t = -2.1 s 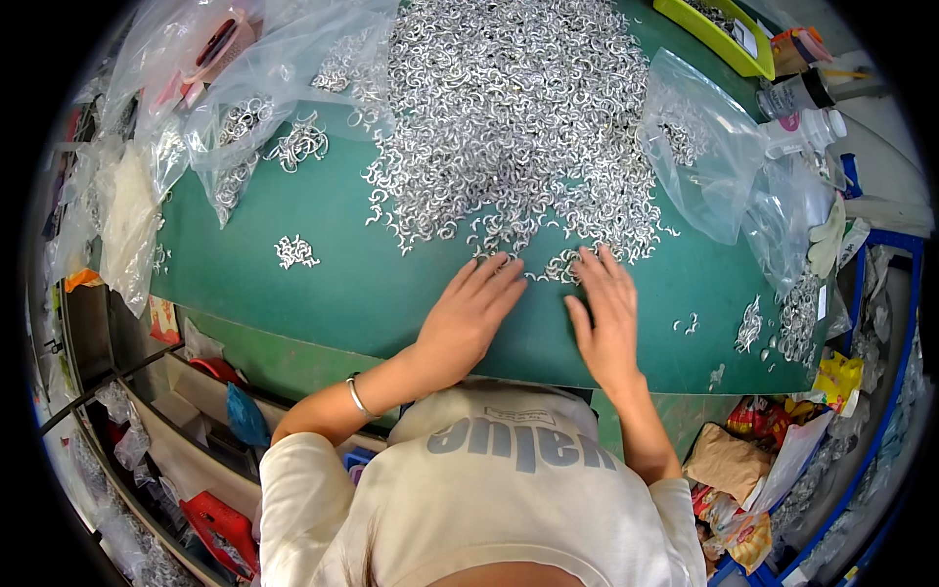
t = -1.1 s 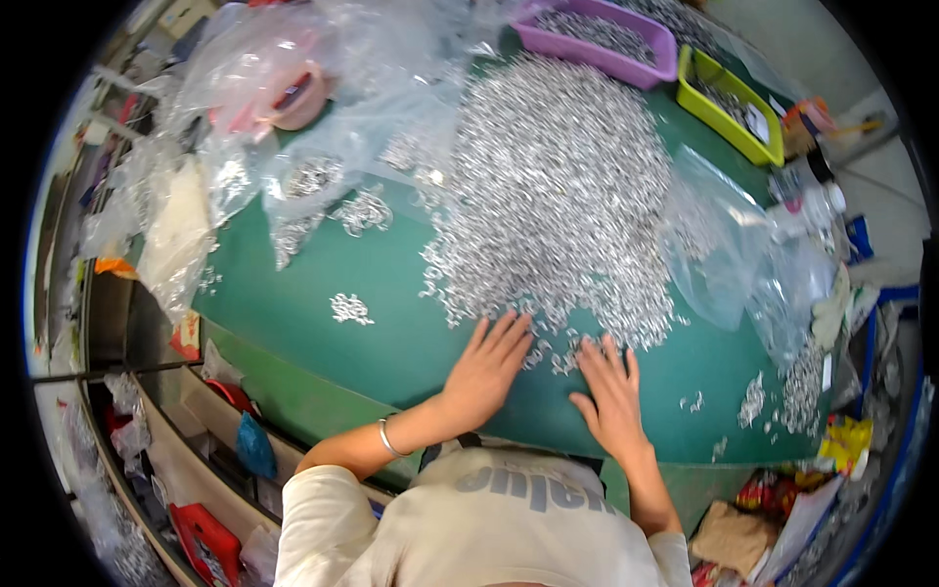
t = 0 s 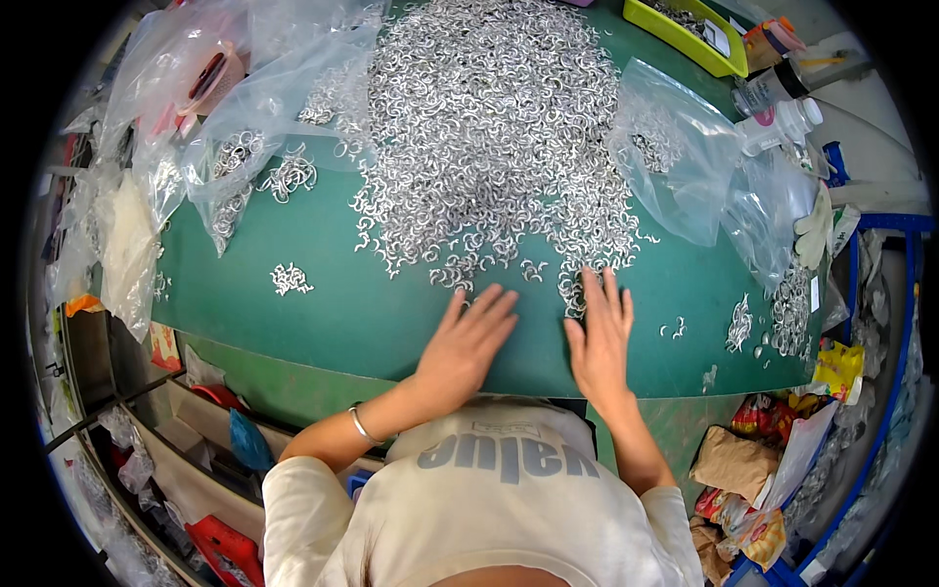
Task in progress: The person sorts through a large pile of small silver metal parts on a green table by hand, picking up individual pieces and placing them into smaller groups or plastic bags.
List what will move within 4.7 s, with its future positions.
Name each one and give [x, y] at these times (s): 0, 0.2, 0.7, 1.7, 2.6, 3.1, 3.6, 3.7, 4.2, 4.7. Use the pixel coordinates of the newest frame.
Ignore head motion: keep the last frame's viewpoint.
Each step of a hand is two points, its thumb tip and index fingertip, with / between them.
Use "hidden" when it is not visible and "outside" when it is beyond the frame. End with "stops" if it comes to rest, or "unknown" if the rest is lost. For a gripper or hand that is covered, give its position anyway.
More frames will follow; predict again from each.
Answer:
left hand: [484, 343]/[505, 316] [474, 333]/[496, 302] [477, 336]/[499, 299] [484, 347]/[503, 317] [495, 354]/[520, 317] [492, 309]/[534, 266] [481, 360]/[523, 321] [487, 360]/[524, 321] [495, 370]/[534, 342] [489, 341]/[527, 306]
right hand: [564, 325]/[581, 278] [534, 356]/[533, 308] [539, 355]/[534, 310] [572, 334]/[579, 300] [547, 335]/[550, 302] [549, 331]/[555, 292] [526, 371]/[526, 330] [548, 346]/[551, 307] [560, 350]/[558, 320] [582, 312]/[597, 274]

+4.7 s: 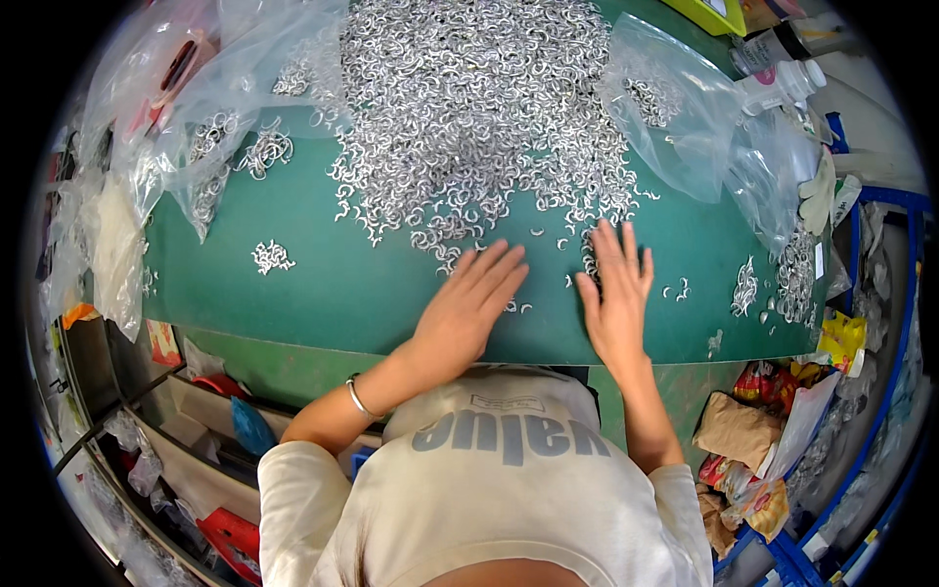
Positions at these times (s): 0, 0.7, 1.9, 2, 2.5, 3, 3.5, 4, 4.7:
left hand: [481, 308]/[520, 269] [486, 329]/[519, 292] [503, 305]/[538, 267] [526, 312]/[564, 280] [522, 308]/[563, 278] [503, 312]/[551, 277] [515, 304]/[559, 274] [493, 280]/[532, 248] [529, 326]/[569, 297]
right hand: [580, 274]/[594, 233] [528, 349]/[545, 295] [565, 291]/[579, 243] [571, 289]/[582, 242] [571, 287]/[581, 244] [582, 305]/[613, 257] [571, 324]/[582, 278] [577, 310]/[591, 270] [606, 303]/[619, 276]

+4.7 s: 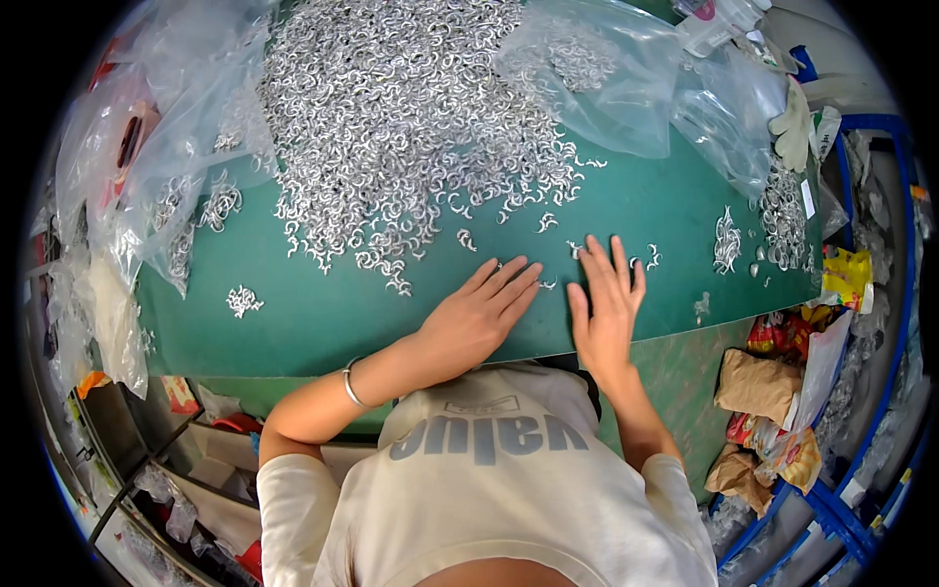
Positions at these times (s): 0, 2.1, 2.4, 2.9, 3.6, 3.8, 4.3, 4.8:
left hand: [495, 322]/[529, 286] [468, 331]/[493, 296] [489, 276]/[523, 238] [448, 320]/[473, 276] [448, 295]/[474, 248] [444, 306]/[471, 260] [456, 320]/[486, 277] [429, 266]/[457, 221]
right hand: [573, 285]/[582, 255] [534, 300]/[538, 255] [515, 317]/[514, 276] [508, 319]/[504, 280] [519, 277]/[511, 238] [509, 277]/[486, 242] [513, 271]/[500, 238] [493, 273]/[478, 232]

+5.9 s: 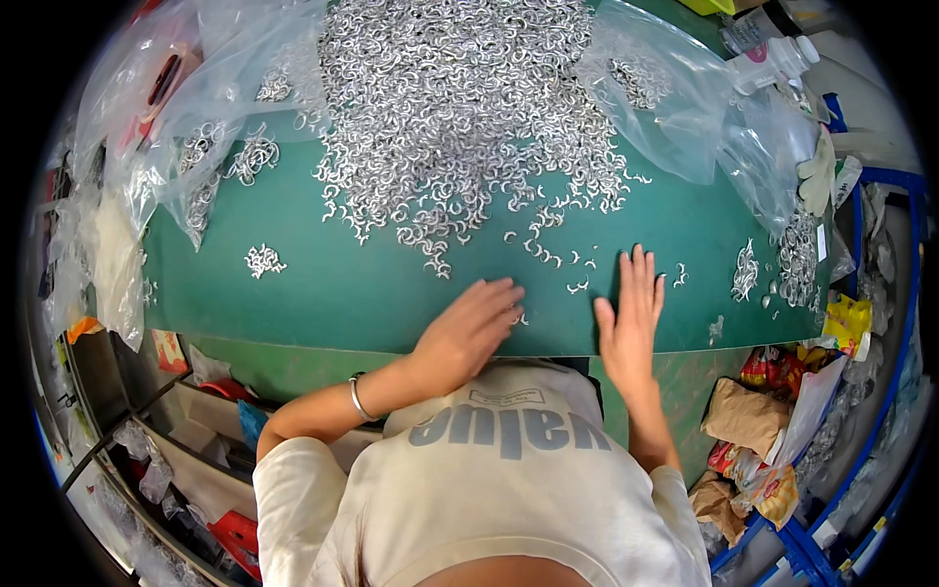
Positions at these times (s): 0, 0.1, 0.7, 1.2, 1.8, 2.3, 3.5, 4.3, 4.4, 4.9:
loose group of curved silver metal parts: [549, 252] [549, 252] [549, 252] [568, 269] [570, 267] [583, 265] [606, 273] [639, 263] [654, 254] [681, 276]
left hand: [500, 338]/[518, 312] [504, 344]/[526, 322] [501, 291]/[523, 253] [507, 312]/[551, 278] [503, 293]/[541, 267] [486, 290]/[507, 265] [489, 292]/[511, 270] [482, 288]/[502, 266] [484, 285]/[505, 263] [523, 253]/[554, 222]
right hand: [600, 297]/[626, 254] [587, 303]/[613, 257] [597, 305]/[609, 263] [586, 315]/[595, 272] [547, 325]/[564, 270] [542, 328]/[557, 272] [647, 304]/[653, 275] [577, 297]/[604, 247] [605, 291]/[629, 247] [577, 235]/[589, 185]

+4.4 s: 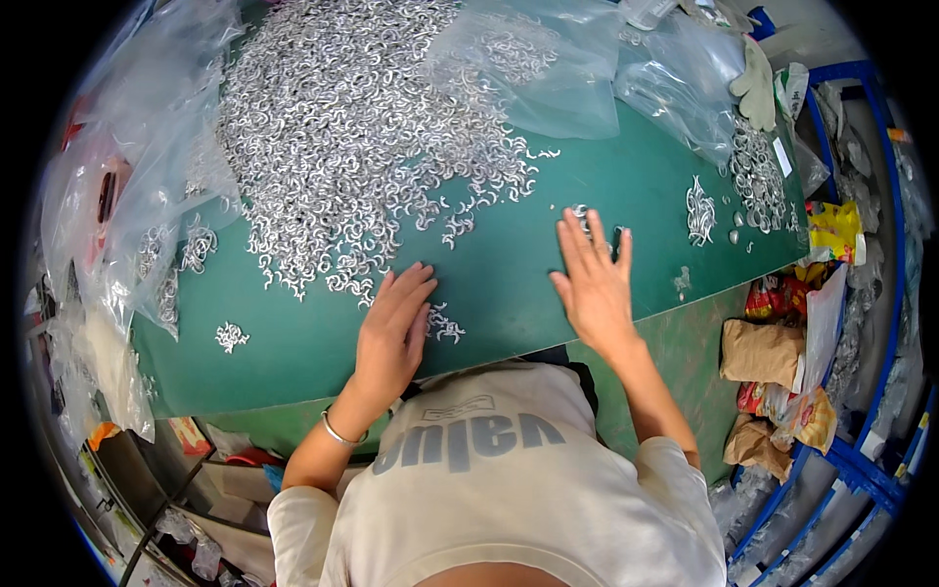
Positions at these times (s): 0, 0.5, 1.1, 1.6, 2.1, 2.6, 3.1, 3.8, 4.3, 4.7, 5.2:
loose group of curved silver metal parts: [585, 225] [615, 240] [615, 240] [615, 240] [615, 240] [615, 240] [613, 236] [614, 237] [614, 237] [614, 237] [601, 234]
left hand: [421, 308]/[432, 281] [451, 265]/[472, 226] [443, 283]/[467, 244] [468, 296]/[502, 255] [479, 302]/[517, 265] [486, 306]/[523, 270] [471, 305]/[512, 266] [503, 321]/[534, 285] [499, 327]/[532, 291] [506, 307]/[538, 268] [476, 316]/[513, 277]
right hand: [551, 276]/[562, 225] [500, 231]/[496, 178] [528, 293]/[525, 245] [532, 270]/[526, 228] [555, 240]/[546, 198] [551, 253]/[543, 212] [596, 283]/[594, 250] [521, 257]/[509, 217] [525, 260]/[512, 218] [574, 264]/[573, 229] [585, 261]/[585, 230]

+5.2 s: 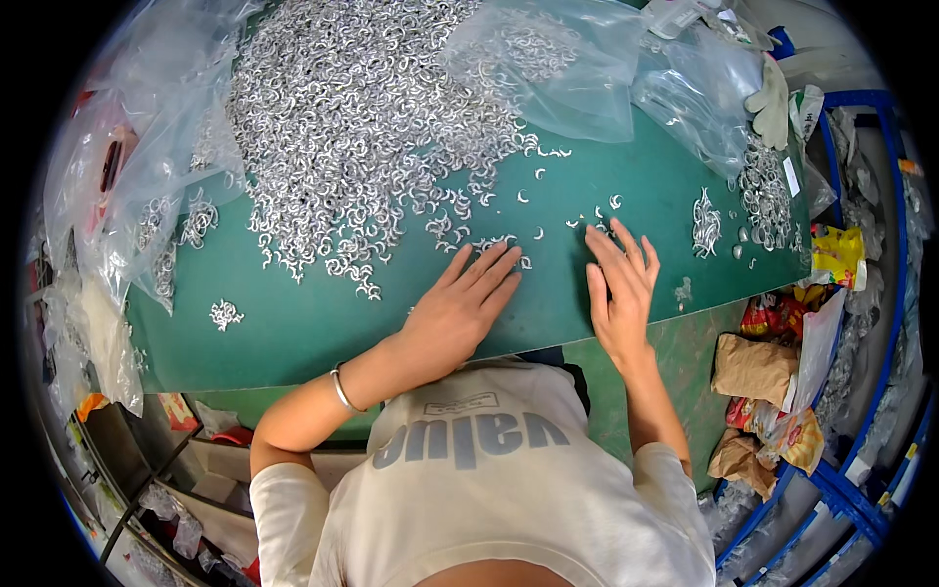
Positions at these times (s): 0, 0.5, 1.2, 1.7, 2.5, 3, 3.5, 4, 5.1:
left hand: [473, 310]/[514, 274] [487, 304]/[518, 271] [483, 303]/[506, 270] [450, 291]/[477, 254] [430, 277]/[450, 238] [438, 289]/[467, 249] [480, 308]/[514, 270] [464, 301]/[501, 263] [472, 300]/[505, 262]
right hand: [587, 263]/[589, 233] [591, 267]/[596, 235] [580, 299]/[588, 262] [513, 293]/[519, 239] [520, 275]/[521, 226] [509, 343]/[504, 289] [564, 283]/[573, 240] [533, 290]/[533, 249] [537, 239]/[550, 192]

